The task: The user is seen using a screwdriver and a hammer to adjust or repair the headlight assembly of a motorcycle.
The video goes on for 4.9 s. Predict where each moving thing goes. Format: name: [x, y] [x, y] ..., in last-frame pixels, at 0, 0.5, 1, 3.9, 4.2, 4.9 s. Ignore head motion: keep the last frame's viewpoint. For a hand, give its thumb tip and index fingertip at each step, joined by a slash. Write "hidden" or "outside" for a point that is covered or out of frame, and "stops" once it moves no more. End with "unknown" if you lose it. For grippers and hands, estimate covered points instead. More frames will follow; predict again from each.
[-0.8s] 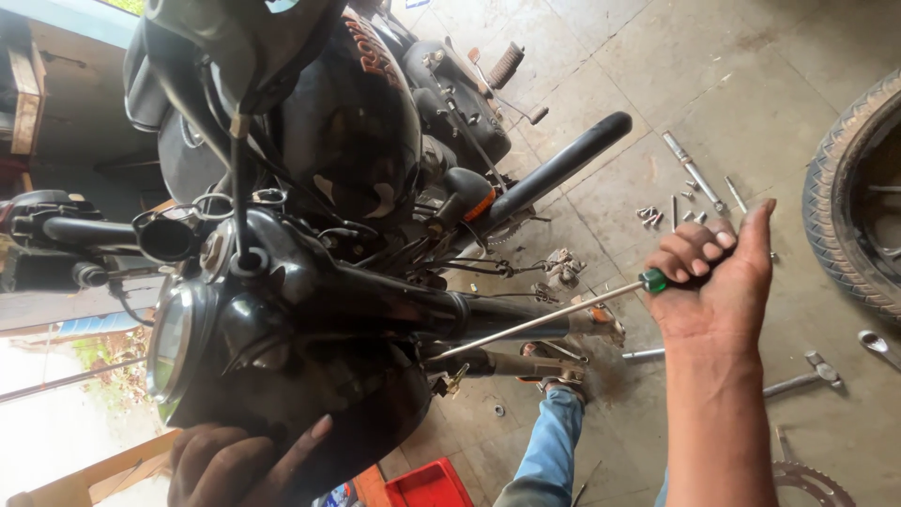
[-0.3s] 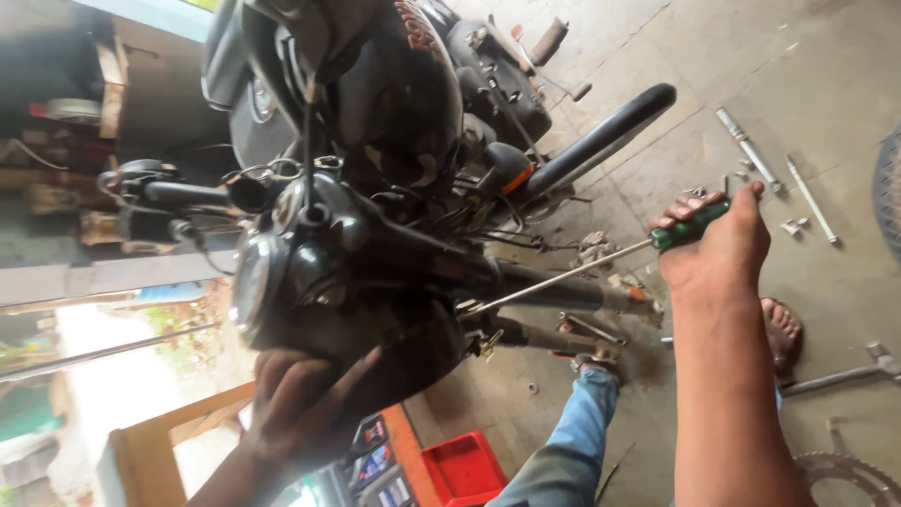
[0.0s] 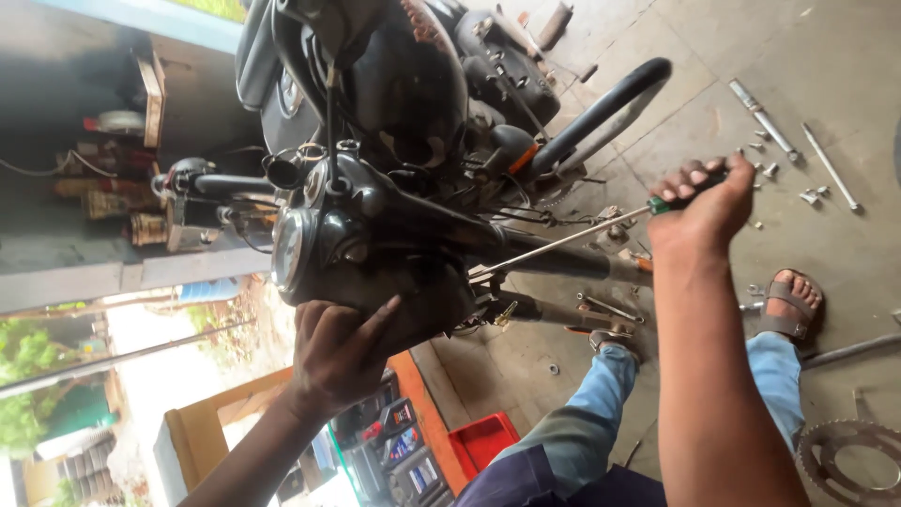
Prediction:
long green-handled screwdriver: [600, 227] [587, 239] [578, 245] [560, 205] [567, 195] [577, 222]
right hand: [734, 155]/[713, 172] [713, 179]/[698, 194] [726, 184]/[691, 197] [671, 109]/[653, 119] [703, 83]/[670, 108] [696, 136]/[677, 137]

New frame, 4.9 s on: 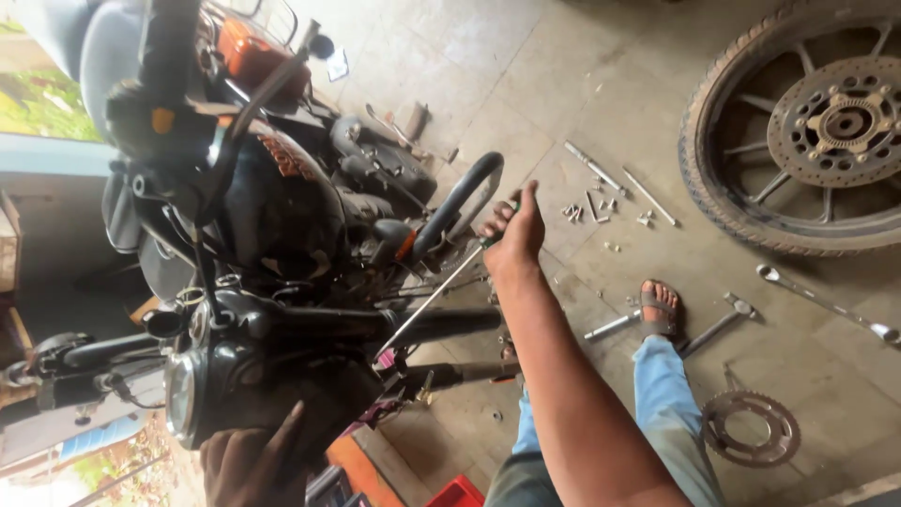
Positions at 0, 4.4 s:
right hand: [521, 186]/[506, 191] [540, 186]/[515, 190]

